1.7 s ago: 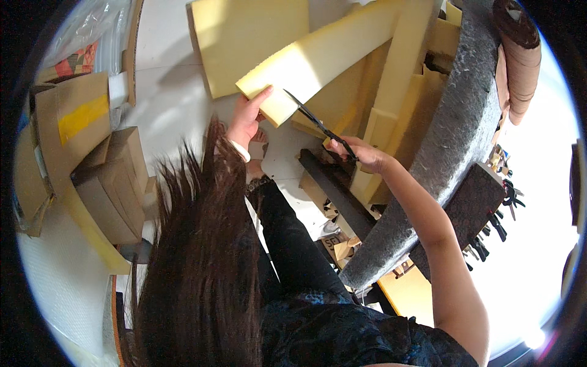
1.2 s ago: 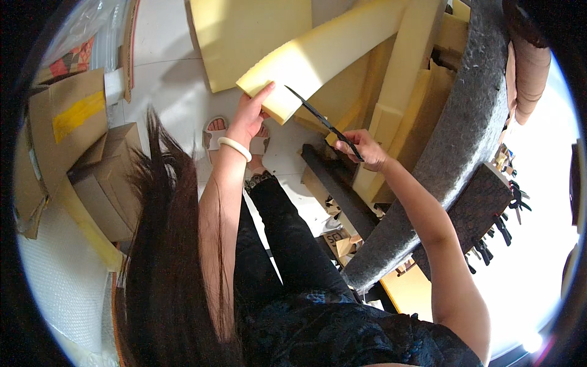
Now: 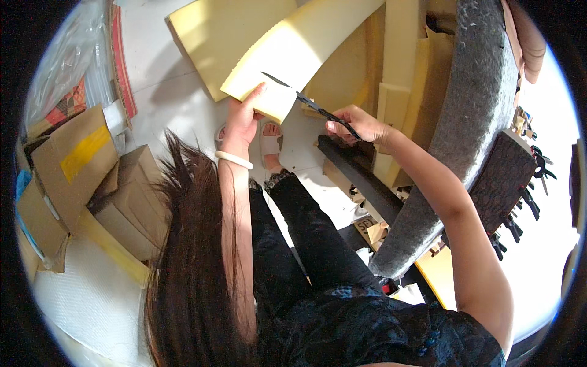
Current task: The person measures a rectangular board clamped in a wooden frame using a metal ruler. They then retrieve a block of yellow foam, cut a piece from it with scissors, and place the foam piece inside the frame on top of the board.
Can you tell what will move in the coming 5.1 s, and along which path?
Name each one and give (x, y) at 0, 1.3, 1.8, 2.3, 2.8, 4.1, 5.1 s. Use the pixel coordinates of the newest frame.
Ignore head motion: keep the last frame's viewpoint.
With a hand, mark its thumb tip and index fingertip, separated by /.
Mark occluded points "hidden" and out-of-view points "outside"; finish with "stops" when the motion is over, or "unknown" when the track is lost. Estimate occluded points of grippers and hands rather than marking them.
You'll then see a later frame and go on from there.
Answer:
black-handled scissors: (316, 108) (307, 106) (299, 104) (298, 105) (293, 100) (462, 210) (459, 221)
small yellow foam block: hidden hidden hidden hidden (256, 115) (412, 192) (517, 192)
left hand: (263, 86)/(256, 78) (244, 81)/(247, 77) (238, 85)/(241, 79) (239, 89)/(242, 80) (232, 90)/(243, 81) (475, 239)/(479, 213) outside
right hand: (324, 125)/(334, 135) (320, 130)/(325, 134) (305, 124)/(324, 133) (308, 123)/(303, 131) (304, 126)/(322, 133) (468, 261)/(476, 248) (509, 192)/(528, 186)

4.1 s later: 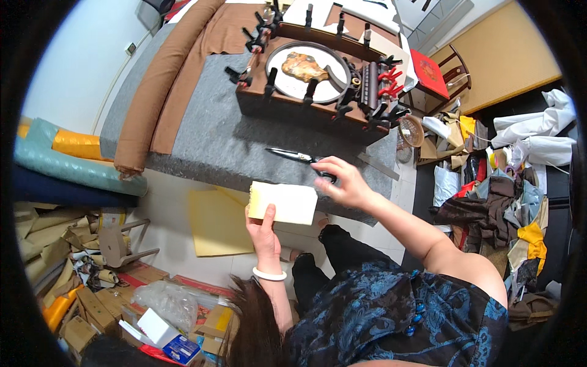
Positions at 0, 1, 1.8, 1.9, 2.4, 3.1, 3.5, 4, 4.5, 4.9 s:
black-handled scissors: (305, 159) (319, 158) (319, 158) (319, 158) (319, 158) hidden hidden hidden hidden hidden
small yellow foam block: (283, 203) (311, 53) (311, 53) (311, 53) (311, 53) hidden hidden hidden hidden hidden
beige rectangular board: (365, 33) (365, 33) (398, 55) (392, 55) (441, 23) (343, 46) (335, 49) (336, 49) (329, 61) (353, 47)
left hand: (271, 205)/(257, 198) (496, 341)/(509, 321) (423, 245)/(408, 220) (437, 194)/(424, 175) (439, 138)/(432, 130) (335, 52)/(316, 48) (318, 60)/(294, 57) (317, 53)/(294, 49) (327, 65)/(305, 54) unknown
right hand: (318, 186)/(315, 169) (327, 49)/(305, 29) (394, 89)/(394, 91) (390, 81)/(389, 87) (436, 44)/(431, 44) (346, 43)/(339, 40) (350, 48)/(345, 39) (351, 42)/(351, 42) (354, 83)/(331, 66) (357, 65)/(349, 56)

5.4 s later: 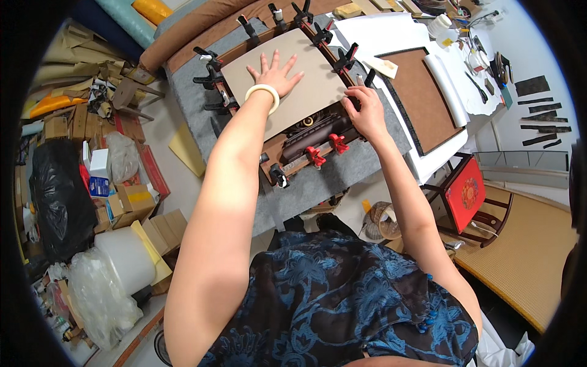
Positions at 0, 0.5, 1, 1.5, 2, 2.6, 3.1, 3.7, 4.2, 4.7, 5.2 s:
right hand: (346, 100)/(348, 94) (344, 103)/(346, 99) (372, 84)/(380, 76) (368, 85)/(370, 82) (364, 86)/(368, 82) (365, 89)/(370, 85) (368, 89)/(371, 87) stops

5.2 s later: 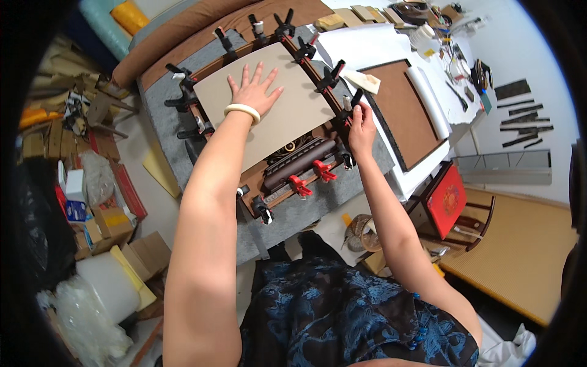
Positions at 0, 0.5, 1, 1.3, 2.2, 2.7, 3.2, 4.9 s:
small yellow foam block: hidden hidden hidden hidden (270, 100) (259, 79) (310, 223) (125, 233)
beige rectangular board: (264, 103) (258, 105) (258, 105) (261, 100) (421, 60) (382, 123) (386, 119) (386, 119)
left hand: (281, 89)/(275, 70) (275, 91)/(270, 69) (273, 73)/(264, 56) (168, 143)/(169, 125) (214, 168)/(207, 158) (260, 99)/(239, 83) (264, 232)/(288, 201) (122, 223)/(123, 218)
right hand: (357, 107)/(359, 103) (350, 107)/(355, 103) (358, 106)/(372, 99) (288, 131)/(269, 109) (449, 124)/(447, 102) (386, 168)/(387, 147) (324, 206)/(307, 178) (135, 233)/(141, 228)

